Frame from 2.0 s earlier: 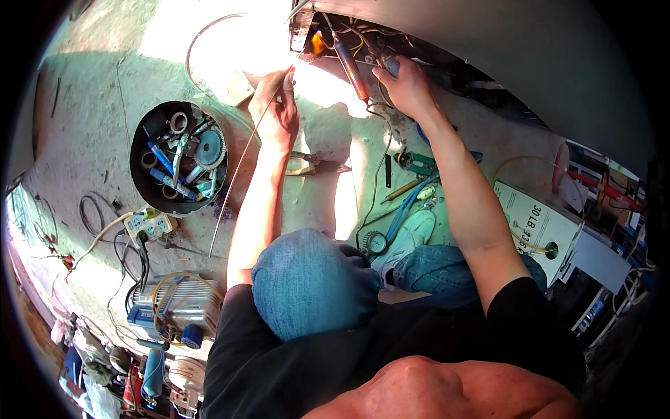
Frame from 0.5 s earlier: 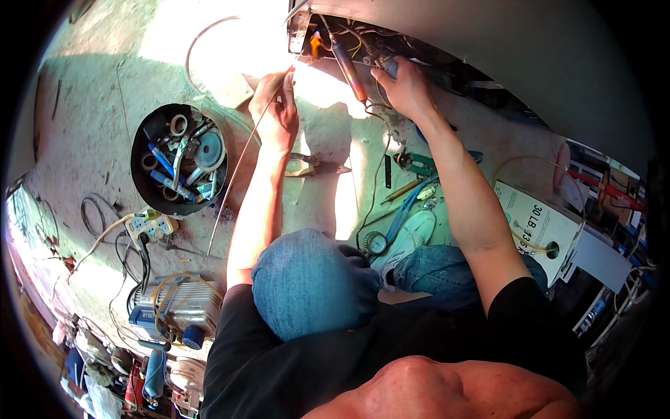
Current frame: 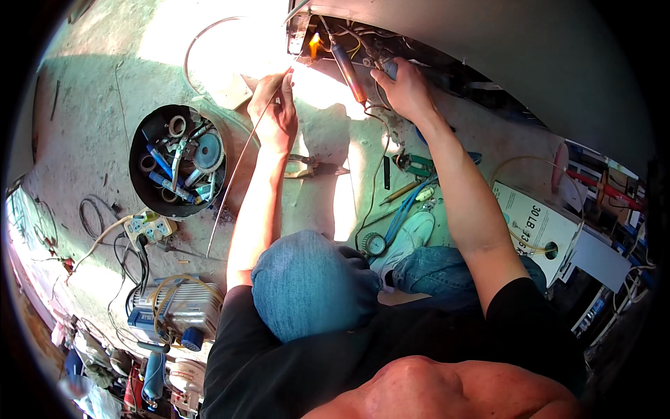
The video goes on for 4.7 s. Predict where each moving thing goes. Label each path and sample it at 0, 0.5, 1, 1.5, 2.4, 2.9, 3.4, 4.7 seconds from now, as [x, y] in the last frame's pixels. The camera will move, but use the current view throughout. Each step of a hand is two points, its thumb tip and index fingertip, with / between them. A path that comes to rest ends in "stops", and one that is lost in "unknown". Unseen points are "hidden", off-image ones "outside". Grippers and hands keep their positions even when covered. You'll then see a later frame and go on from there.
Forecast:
thin copper brazing rod: [247, 142] [248, 141] [241, 135] [233, 146] [237, 141] [237, 141] [235, 138] [233, 135]

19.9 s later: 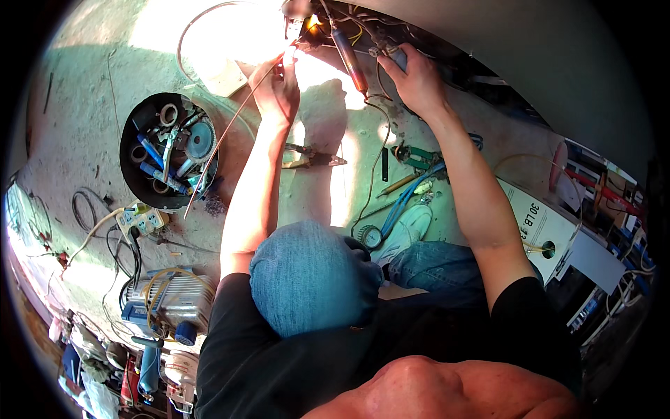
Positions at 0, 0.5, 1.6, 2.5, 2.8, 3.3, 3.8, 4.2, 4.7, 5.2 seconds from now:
thin copper brazing rod: [234, 117] [234, 124] [239, 117] [237, 116] [237, 116] [237, 116] [228, 152] [200, 180] [169, 174] [161, 178]
gas brazing torch with blue hose: [387, 48] [391, 46] [390, 46] [397, 50] [392, 50] [397, 53] [403, 55] [398, 54] [397, 54] [495, 125]
left hand: [291, 53]/[288, 47] [288, 57]/[288, 50] [286, 59]/[287, 53] [291, 56]/[291, 49] [292, 55]/[291, 48] [292, 55]/[291, 47] [281, 79]/[283, 68] [244, 118]/[243, 100] [174, 152]/[181, 139] [158, 168]/[167, 162]

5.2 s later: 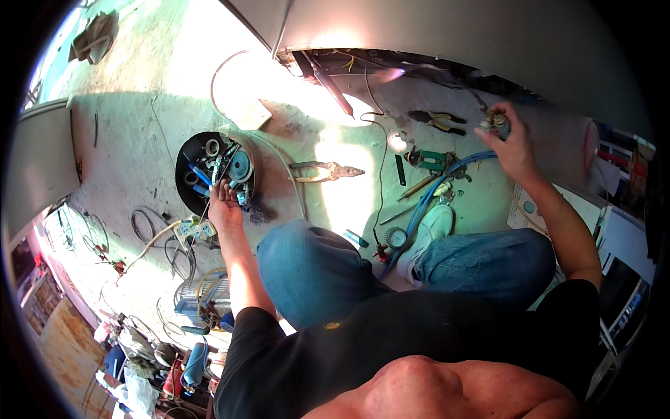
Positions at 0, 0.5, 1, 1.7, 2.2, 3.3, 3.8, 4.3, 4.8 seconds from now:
thin copper brazing rod: [211, 195] [225, 187] stops
gas brazing torch with blue hose: [491, 116] [501, 148] [459, 165] [455, 166] [482, 150] stops
left hand: [209, 188]/[216, 182] [293, 121]/[293, 128] [428, 197]/[417, 195] [447, 180]/[443, 175] [318, 184]/[308, 178] [314, 74]/[308, 65] [313, 72]/[310, 61] [302, 66]/[303, 54] [300, 68]/[302, 48]
right hand: [481, 125]/[488, 114] [496, 155]/[499, 155] [457, 178]/[459, 169] [446, 187]/[446, 175] [426, 197]/[425, 189] [438, 180]/[437, 176] [438, 183]/[436, 179] stops

